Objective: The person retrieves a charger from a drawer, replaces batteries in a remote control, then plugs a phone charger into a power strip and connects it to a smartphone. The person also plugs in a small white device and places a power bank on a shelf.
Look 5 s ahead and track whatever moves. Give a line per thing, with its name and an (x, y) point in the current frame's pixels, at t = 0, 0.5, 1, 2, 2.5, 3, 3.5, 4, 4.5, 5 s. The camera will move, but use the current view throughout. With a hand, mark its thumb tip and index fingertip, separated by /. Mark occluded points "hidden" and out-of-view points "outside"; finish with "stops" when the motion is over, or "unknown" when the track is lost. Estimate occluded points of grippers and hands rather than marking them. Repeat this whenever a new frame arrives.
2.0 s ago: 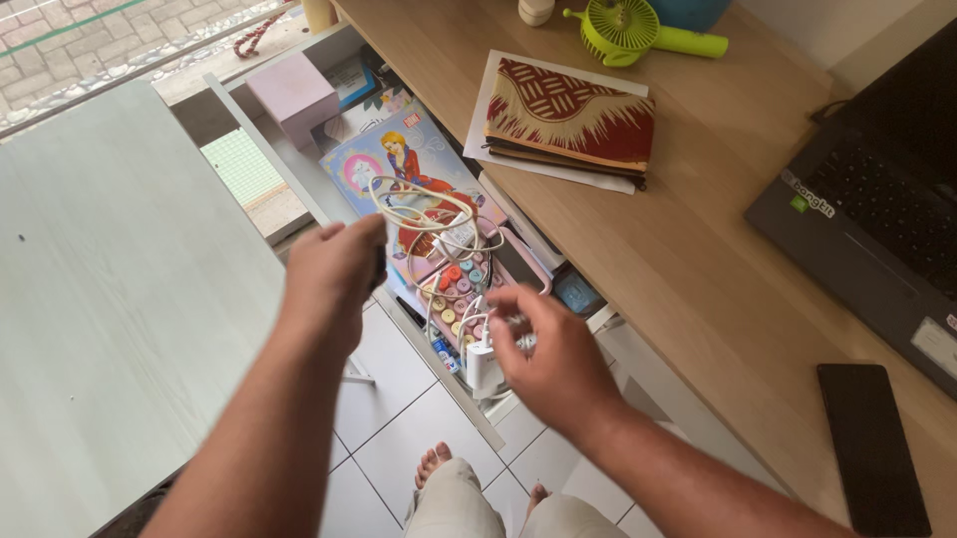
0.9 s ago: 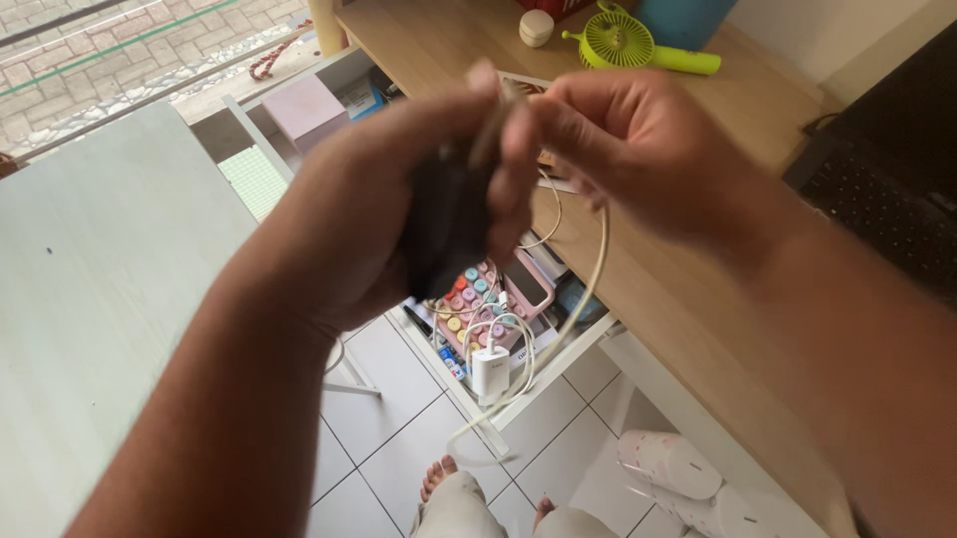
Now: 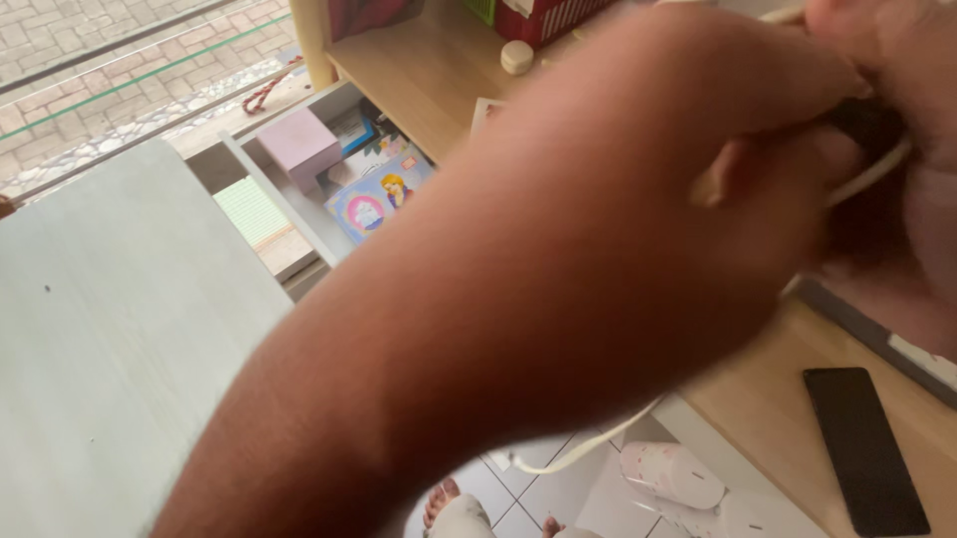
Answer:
black charger with cream cable: (864, 127) outside (686, 284) (645, 298) (642, 307) (690, 304) stops
white charger with thin cable: (441, 272) (441, 272) (441, 272) (445, 265) (459, 268) (480, 123) outside outside (790, 145) (673, 245)
left hand: (755, 140)/(737, 146) (664, 290)/(688, 289) (620, 155)/(636, 136) (448, 301)/(423, 249) (462, 280)/(438, 256) (502, 151)/(484, 109) outside (847, 131)/outside (616, 173)/(635, 159) (603, 227)/(586, 158)
right hand: (826, 12)/(710, 88) outside (649, 190)/(631, 230) (617, 284)/(655, 250) (632, 306)/(638, 274) (660, 249)/(711, 202) outside outside (858, 101)/(784, 124) (702, 218)/(674, 237)

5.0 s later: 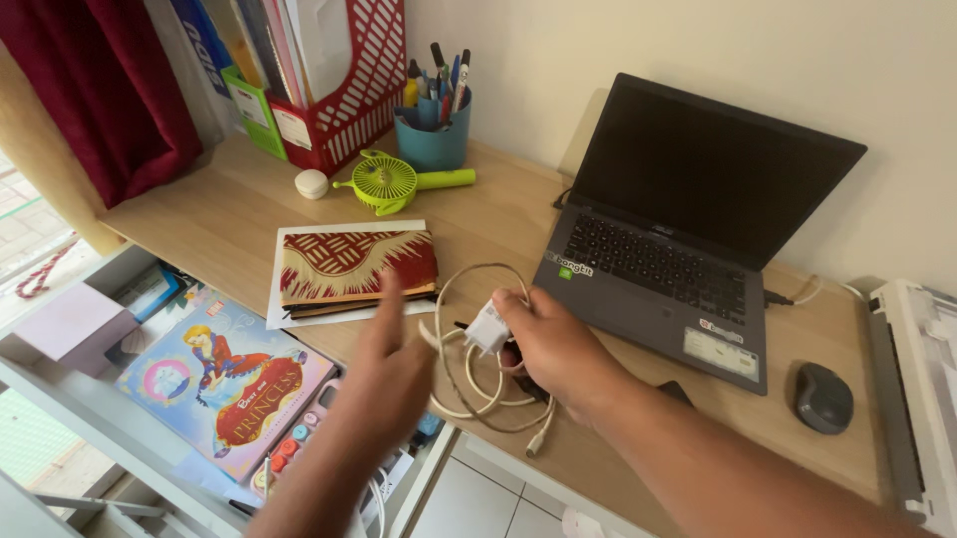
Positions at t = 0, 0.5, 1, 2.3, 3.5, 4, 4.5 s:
white charger with thin cable: (489, 326) (511, 335) (479, 352) stops
white desk drawer: (157, 448) (157, 448) (157, 448) (157, 448) (177, 451) (222, 392) (245, 359)
blue and white battery: hidden hidden hidden (295, 463) (233, 446) (298, 372) (335, 348)
left hand: (418, 332)/(392, 272) (199, 483)/(176, 433) (260, 503)/(249, 485) (305, 510)/(297, 490) (265, 467)/(237, 459) (327, 398)/(294, 387) (367, 374)/(335, 365)
right hand: (502, 298)/(492, 317) (505, 323)/(519, 319) (507, 325)/(510, 302) (506, 302)/(510, 286) outside/(341, 526) (417, 477)/(385, 442) (438, 435)/(411, 407)

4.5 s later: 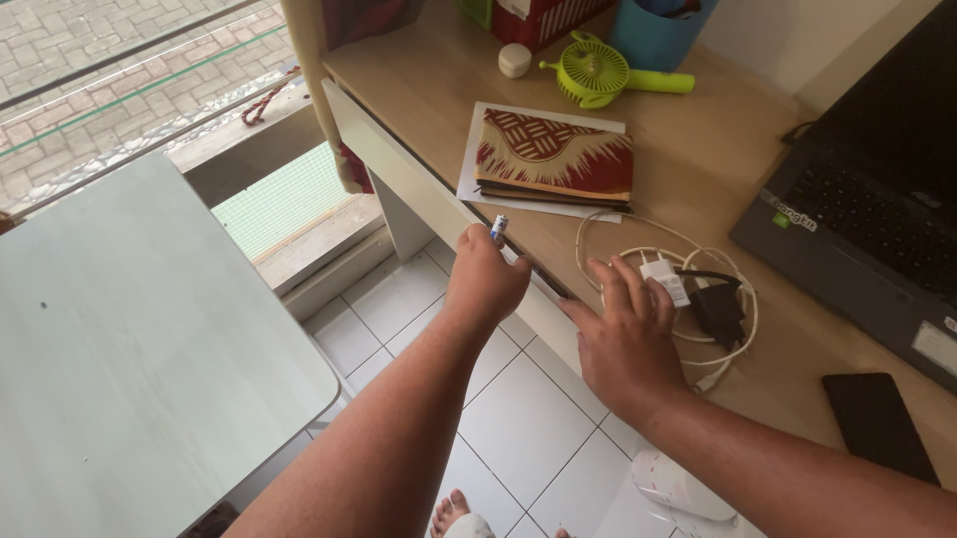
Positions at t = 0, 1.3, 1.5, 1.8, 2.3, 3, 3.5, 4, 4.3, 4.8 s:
white desk drawer: (441, 209) (521, 172) hidden hidden hidden hidden hidden hidden hidden hidden
blue and white battery: (498, 227) outside outside outside outside outside outside outside outside outside
left hand: (522, 261)/(492, 244) outside outside outside outside outside outside outside outside outside
right hand: (586, 338)/(565, 304) outside outside outside outside outside outside outside outside outside

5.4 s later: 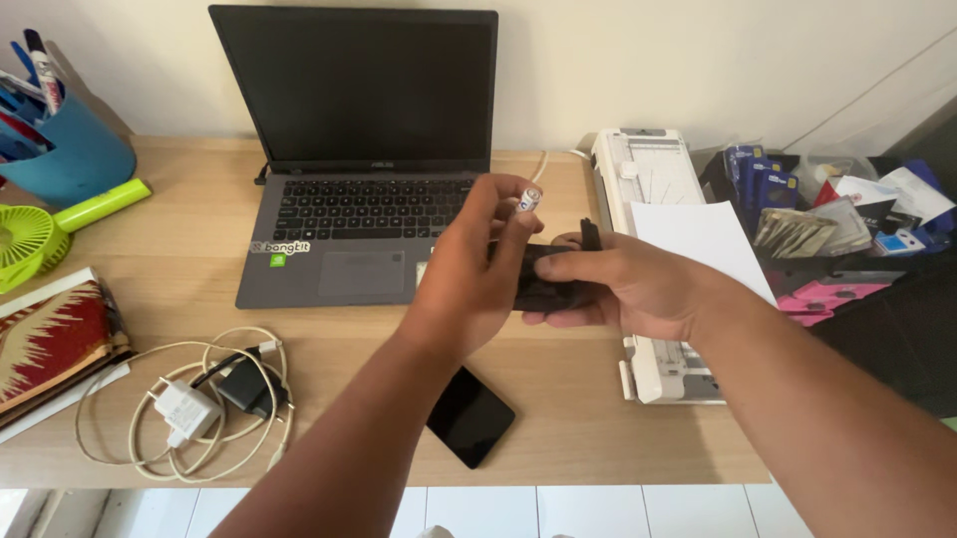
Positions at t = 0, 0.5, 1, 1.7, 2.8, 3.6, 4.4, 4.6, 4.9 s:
blue and white battery: (528, 202) (511, 224) (549, 246) (542, 208) hidden hidden hidden hidden hidden
dark wireless mouse: (550, 279) (541, 291) (531, 256) (525, 209) (530, 226) (533, 225) (528, 230) (531, 217) (531, 220)
black mouse battery cover: (589, 236) (585, 187) (627, 213) (599, 208) (559, 217) (564, 219) (560, 224) (560, 210) (559, 213)
left hand: (527, 212)/(527, 193) (526, 225)/(522, 195) (552, 274)/(508, 206) (529, 253)/(522, 154) (523, 268)/(521, 169) (534, 263)/(527, 161) (549, 264)/(532, 174) (543, 254)/(528, 161) (544, 256)/(530, 161)
right hand: (546, 261)/(532, 273) (525, 209)/(556, 218) (563, 222)/(605, 225) (550, 204)/(599, 202) (568, 221)/(569, 198) (560, 217)/(535, 187) (572, 209)/(542, 182) (582, 195)/(564, 185) (574, 202)/(568, 189)

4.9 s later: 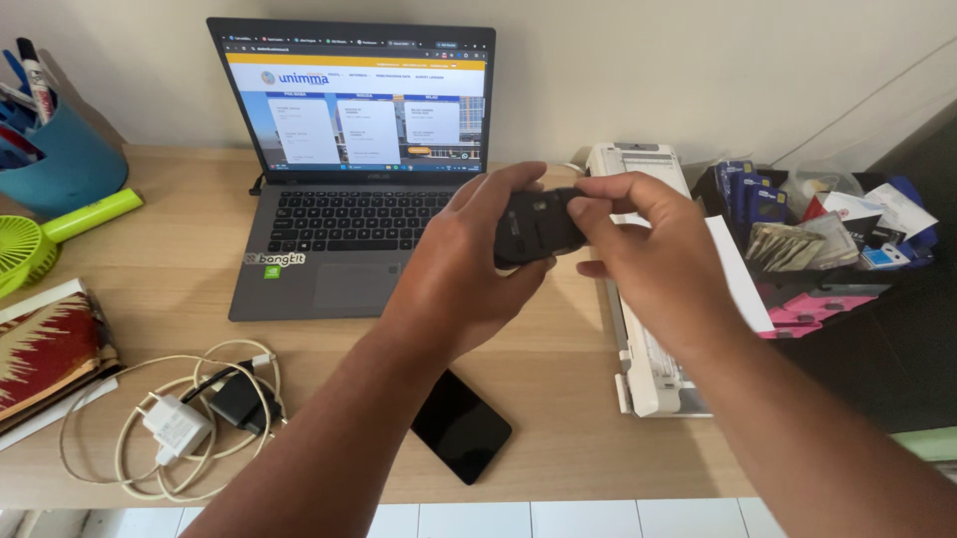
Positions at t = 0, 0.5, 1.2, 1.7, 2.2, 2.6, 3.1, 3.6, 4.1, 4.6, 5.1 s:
dark wireless mouse: (537, 226) (534, 230) (565, 253) (564, 270) (549, 280) stops
small round white device: hidden hidden hidden hidden outside outside outside outside outside (185, 264) (355, 345)
left hand: (548, 262)/(536, 165) (544, 266)/(536, 174) (497, 297)/(489, 231) (373, 300)/(368, 277) (200, 305)/(189, 284) (13, 356)/outside outside outside outside (112, 381)/(113, 356) (282, 442)/(252, 358)
right hand: (579, 207)/(572, 193) (595, 196)/(563, 199) (574, 242)/(565, 217) (563, 290)/(574, 248) (424, 235)/(408, 203) (204, 269)/(173, 247) (109, 249)/(69, 225) outside outside (163, 249)/(180, 258) (328, 379)/(338, 351)

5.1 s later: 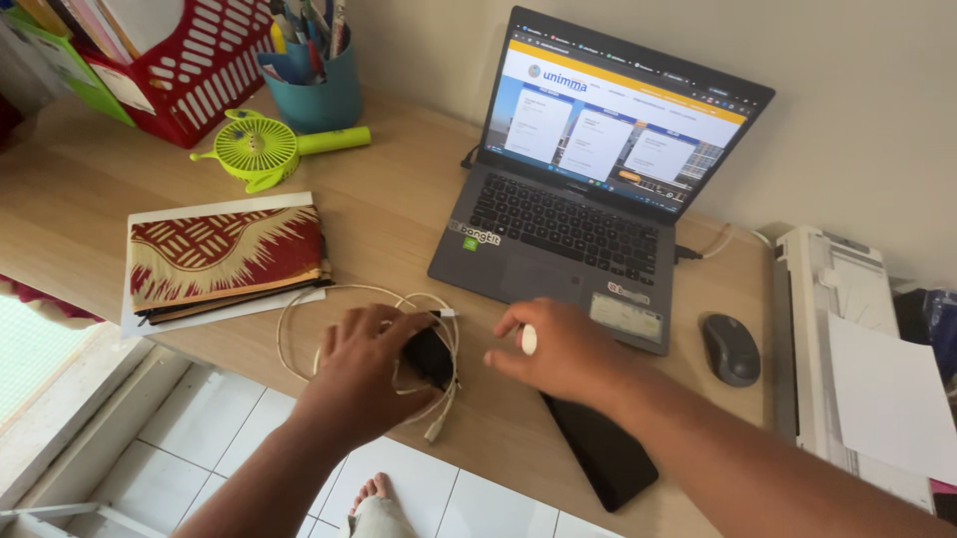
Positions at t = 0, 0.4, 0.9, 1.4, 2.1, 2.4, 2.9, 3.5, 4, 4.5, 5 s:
black charger with cream cable: (428, 356) (434, 352) (429, 344) (448, 344) (554, 309) (691, 328) outside outside outside outside outside
white charger with thin cable: (292, 332) (297, 330) (303, 319) (313, 324) (455, 251) (566, 231) (855, 321) outside outside outside outside
small round white device: (528, 339) hidden hidden hidden (663, 348) (763, 361) outside outside outside outside hidden
black smartphone: (603, 445) (584, 423) (584, 429) (580, 418) (630, 382) (714, 388) (913, 475) outside outside outside outside
left hand: (430, 402)/(426, 316) (451, 393)/(419, 294) (433, 394)/(425, 288) (441, 366)/(423, 321) (532, 317)/(528, 268) (650, 325)/(642, 264) (858, 427)/(903, 362) outside outside outside outside
right hand: (493, 361)/(502, 338) (531, 457)/(570, 384) (550, 447)/(588, 361) (555, 434)/(592, 344) (602, 377)/(636, 308) (691, 363)/(719, 320) (944, 448)/(888, 426) outside outside outside outside

